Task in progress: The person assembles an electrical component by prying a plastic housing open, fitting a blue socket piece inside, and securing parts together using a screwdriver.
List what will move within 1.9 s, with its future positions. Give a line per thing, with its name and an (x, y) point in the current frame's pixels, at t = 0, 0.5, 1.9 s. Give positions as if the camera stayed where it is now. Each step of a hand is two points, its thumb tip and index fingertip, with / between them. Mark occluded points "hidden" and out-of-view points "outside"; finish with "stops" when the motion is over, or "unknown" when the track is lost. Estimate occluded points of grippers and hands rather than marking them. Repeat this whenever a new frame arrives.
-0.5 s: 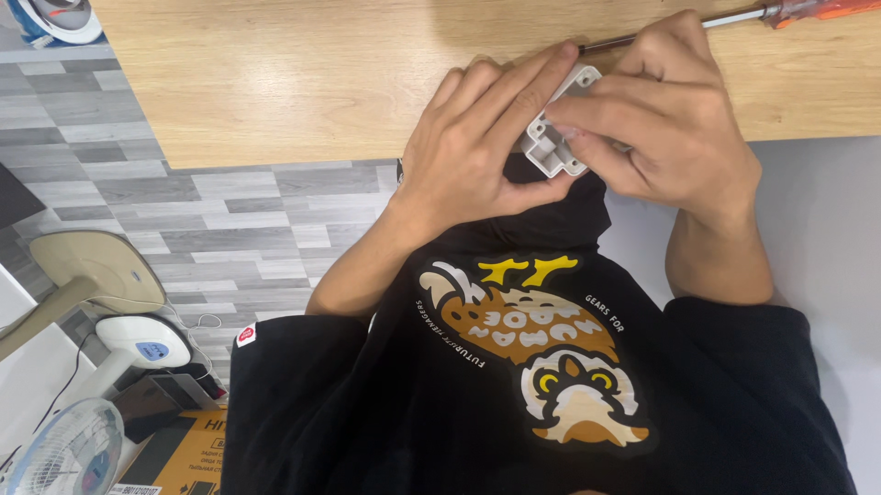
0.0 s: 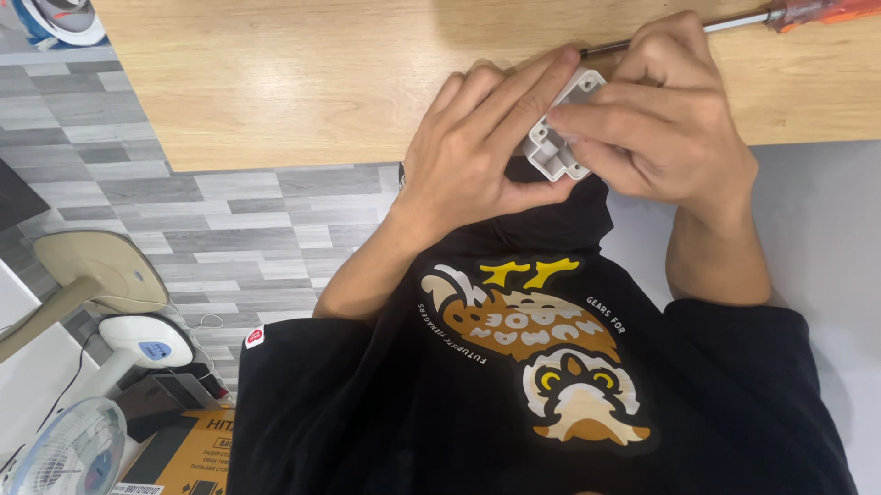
gray plastic housing: (569, 127) (572, 127) (586, 134)
left hand: (591, 169)/(567, 61) (595, 169)/(566, 62) (599, 195)/(548, 97)
right hand: (560, 114)/(552, 118) (587, 120)/(580, 114) (594, 94)/(586, 97)

